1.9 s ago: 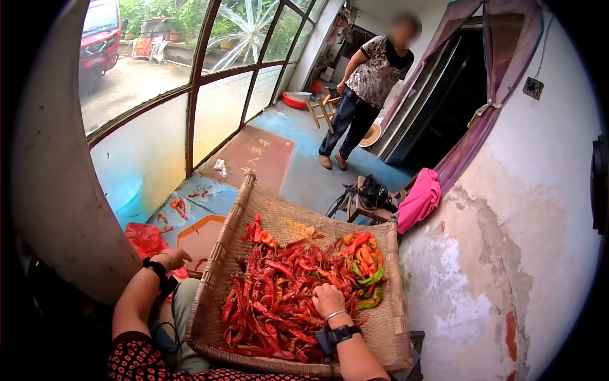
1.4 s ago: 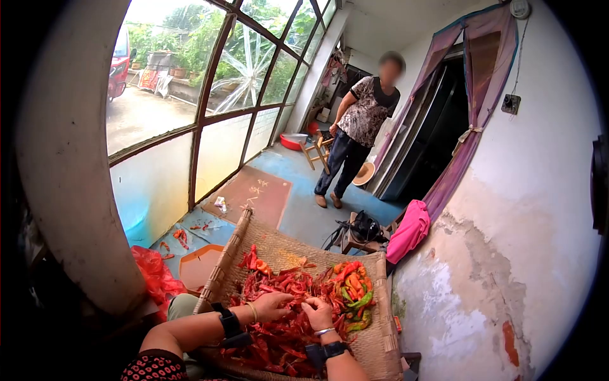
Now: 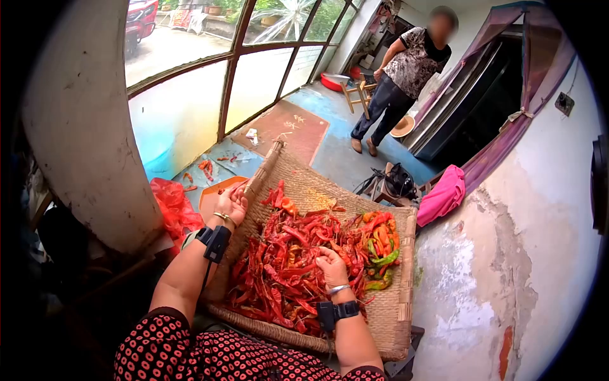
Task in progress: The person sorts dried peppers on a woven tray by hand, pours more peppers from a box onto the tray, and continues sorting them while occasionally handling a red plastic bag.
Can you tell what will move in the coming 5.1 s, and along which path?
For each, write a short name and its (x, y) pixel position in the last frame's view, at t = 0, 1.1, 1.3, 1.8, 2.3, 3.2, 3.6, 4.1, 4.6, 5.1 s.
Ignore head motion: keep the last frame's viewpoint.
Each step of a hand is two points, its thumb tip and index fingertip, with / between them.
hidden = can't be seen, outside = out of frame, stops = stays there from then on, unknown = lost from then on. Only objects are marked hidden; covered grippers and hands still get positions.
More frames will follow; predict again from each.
left hand: (228, 186)/(237, 182) (254, 188)/(259, 189) (231, 186)/(238, 187) (295, 236)/(301, 227) (313, 279)/(309, 284) (233, 184)/(241, 190) (299, 256)/(304, 251) (298, 278)/(300, 273) (297, 227)/(297, 227) (218, 182)/(220, 184)
right hand: (317, 255)/(319, 244) (307, 270)/(312, 255) (307, 273)/(310, 260) (315, 257)/(313, 255) (320, 249)/(322, 244) (300, 286)/(307, 277) (306, 287)/(309, 276) (310, 284)/(310, 277) (307, 286)/(304, 273) (309, 286)/(307, 282)

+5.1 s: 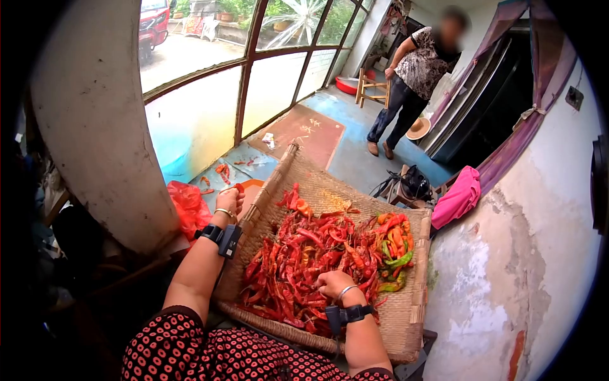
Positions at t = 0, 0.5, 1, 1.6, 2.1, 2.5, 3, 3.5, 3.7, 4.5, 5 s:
broad dried red pepper: hidden hidden hidden hidden hidden hidden hidden hidden (318, 261) (292, 202) hidden
left hand: (234, 184)/(235, 186) (323, 272)/(332, 261) (265, 185)/(266, 185) (242, 193)/(243, 190) (321, 274)/(324, 265) (277, 194)/(276, 191) (289, 217)/(292, 208) (310, 272)/(311, 266) (319, 266)/(324, 253) (279, 197)/(279, 197) (273, 195)/(270, 189)
right hand: (321, 287)/(319, 283) (329, 267)/(325, 264) (331, 260)/(328, 255) (318, 266)/(315, 261) (324, 259)/(323, 254) (331, 256)/(328, 252) (308, 278)/(311, 260) (332, 263)/(335, 259) (328, 260)/(329, 257) (336, 257)/(336, 256) (330, 258)/(330, 255)

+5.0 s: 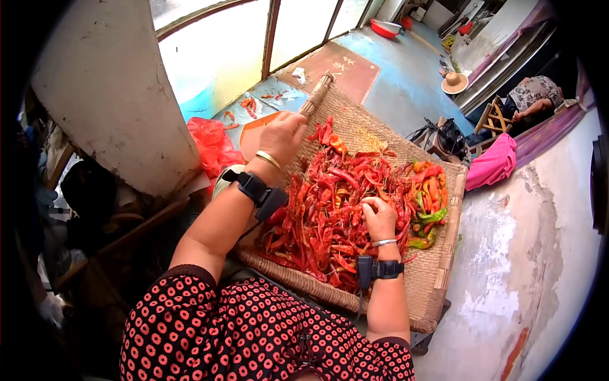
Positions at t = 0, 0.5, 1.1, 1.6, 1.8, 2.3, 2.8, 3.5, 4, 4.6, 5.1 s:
long curved red pepper: (344, 177) (344, 177) (344, 177) (311, 121) (279, 121) hidden hidden hidden hidden hidden hidden
thin dried red pepper: hidden hidden hidden hidden hidden (335, 175) (264, 95) hidden hidden hidden hidden
flat dried red pepper: hidden hidden hidden hidden hidden hidden hidden (356, 185) (275, 135) hidden hidden
dried red pepper: hidden hidden hidden hidden hidden hidden hidden hidden (391, 212) (357, 213) (295, 118)
left hand: (307, 124)/(304, 118) (336, 167)/(334, 170) (312, 143)/(316, 132) (305, 132)/(304, 134) (275, 127)/(271, 124) (321, 184)/(323, 180) (263, 103)/(264, 103) (348, 200)/(345, 200) (275, 118)/(277, 131) (350, 209)/(361, 192) (301, 122)/(301, 131)
right hand: (364, 203)/(365, 200) (368, 198)/(373, 184) (352, 197)/(356, 187) (367, 204)/(366, 198) (358, 217)/(360, 203) (369, 208)/(371, 204) (374, 211)/(372, 216) (383, 207)/(384, 201) (387, 213)/(396, 207) (358, 219)/(356, 213) (396, 214)/(405, 208)

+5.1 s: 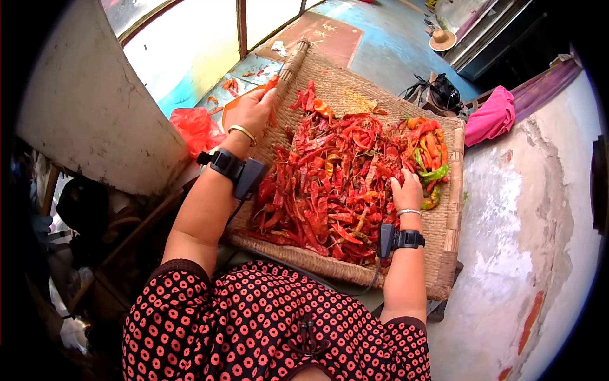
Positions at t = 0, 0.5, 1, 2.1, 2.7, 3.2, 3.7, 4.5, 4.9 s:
dark red dried pepper: hidden (382, 164) (353, 179) hidden hidden hidden hidden hidden hidden
slender dried red pepper: hidden hidden hidden (339, 180) (294, 96) hidden hidden hidden hidden
left hand: (275, 89)/(278, 99) (286, 98)/(284, 91) (343, 179)/(349, 171) (327, 139)/(327, 132) (290, 101)/(289, 97) (299, 113)/(297, 108) (337, 240)/(351, 232) (369, 170)/(377, 158) (353, 174)/(361, 162)
right hand: (394, 175)/(403, 168) (382, 171)/(386, 168) (355, 184)/(354, 174) (353, 184)/(349, 181) (407, 181)/(415, 177) (389, 194)/(396, 192) (367, 178)/(374, 166) (386, 185)/(393, 173) (372, 175)/(378, 160)

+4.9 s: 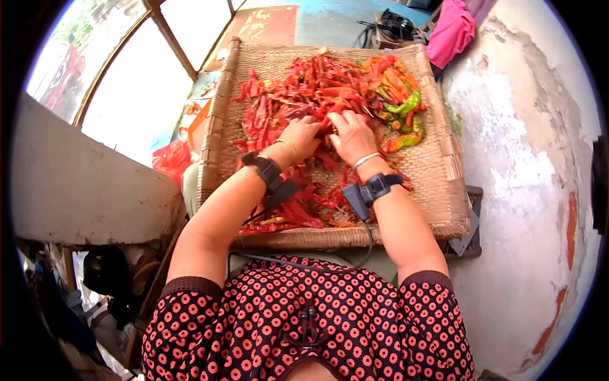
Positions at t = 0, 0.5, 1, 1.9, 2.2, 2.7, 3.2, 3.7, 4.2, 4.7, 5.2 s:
slender dried red pepper: hidden (326, 136) (293, 149) hidden hidden hidden hidden hidden hidden hidden hidden
yellowish dried pepper: hidden hidden hidden (316, 155) (312, 151) (306, 158) (214, 101) hidden hidden hidden hidden
left hand: (317, 139)/(322, 125) (299, 162)/(302, 158) (300, 149)/(305, 140) (255, 112)/(252, 99) (308, 161)/(308, 141) (307, 166)/(308, 156) (224, 99)/(226, 103) (260, 117)/(263, 111) (280, 127)/(283, 137) (197, 112)/(206, 110) (295, 156)/(303, 143)
right hand: (334, 132)/(332, 115) (346, 129)/(348, 128) (311, 154)/(310, 153) (327, 150)/(322, 140) (319, 156)/(312, 144) (309, 165)/(311, 159) (312, 145)/(311, 143) (312, 150)/(303, 136) (307, 142)/(306, 128) (300, 170)/(296, 161) (303, 158)/(295, 153)

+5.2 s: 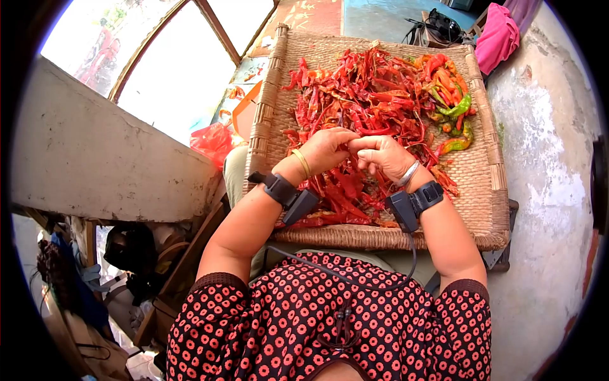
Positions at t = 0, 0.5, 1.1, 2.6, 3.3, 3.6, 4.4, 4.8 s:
dried red pepper: (350, 148) (279, 93) hidden hidden hidden hidden hidden hidden
pointed red pepper: hidden hidden hidden (375, 134) (348, 137) (309, 118) (231, 86) (235, 88)
orange-red pepper: hidden hidden hidden hidden hidden (347, 183) (253, 67) (252, 93)
left hand: (350, 148)/(360, 136) (273, 86)/(280, 90) (316, 114)/(318, 102) (246, 88)/(240, 83) (339, 150)/(333, 143) (328, 193)/(330, 183) (247, 87)/(242, 89) (240, 96)/(235, 93)
right hand: (359, 151)/(350, 145) (379, 142)/(379, 130) (369, 132)/(373, 135) (369, 134)/(368, 136) (359, 160)/(357, 152) (354, 188)/(347, 174) (363, 149)/(365, 152) (360, 149)/(361, 151)

